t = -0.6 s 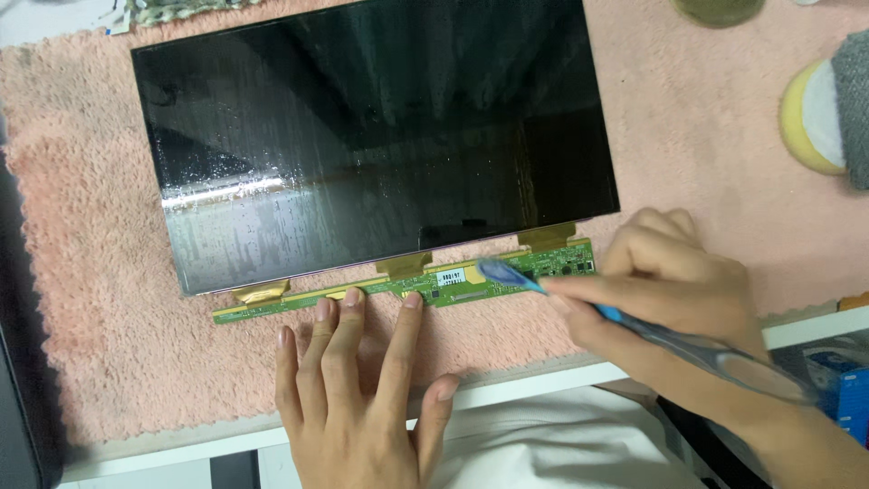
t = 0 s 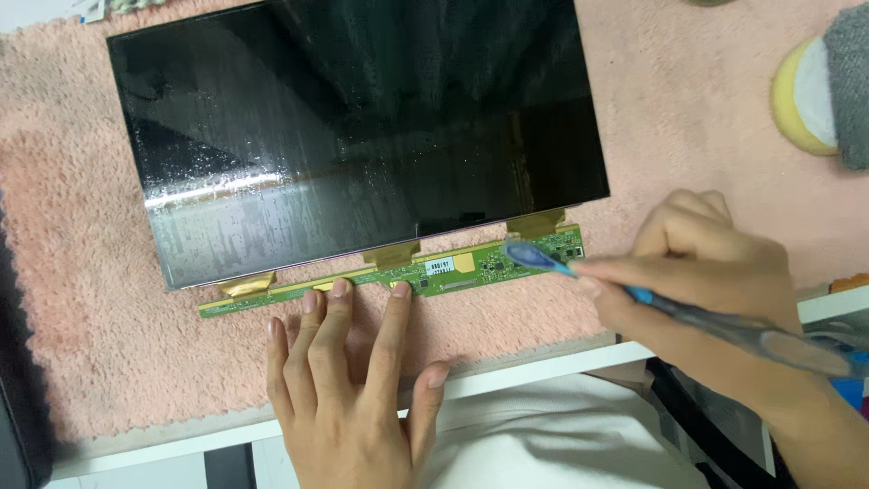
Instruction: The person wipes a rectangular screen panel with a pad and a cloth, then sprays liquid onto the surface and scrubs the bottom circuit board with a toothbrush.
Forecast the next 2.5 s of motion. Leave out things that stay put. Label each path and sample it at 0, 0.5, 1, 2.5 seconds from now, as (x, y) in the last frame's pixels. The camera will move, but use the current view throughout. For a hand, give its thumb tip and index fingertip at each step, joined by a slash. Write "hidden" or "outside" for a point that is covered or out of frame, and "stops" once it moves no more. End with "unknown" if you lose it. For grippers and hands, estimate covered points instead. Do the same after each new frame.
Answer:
blue and gray toothbrush: (686, 312) (742, 291) (674, 313) (753, 284)
right hand: (594, 280)/(581, 274) (633, 263)/(625, 261) (594, 283)/(565, 267) (650, 276)/(635, 256)

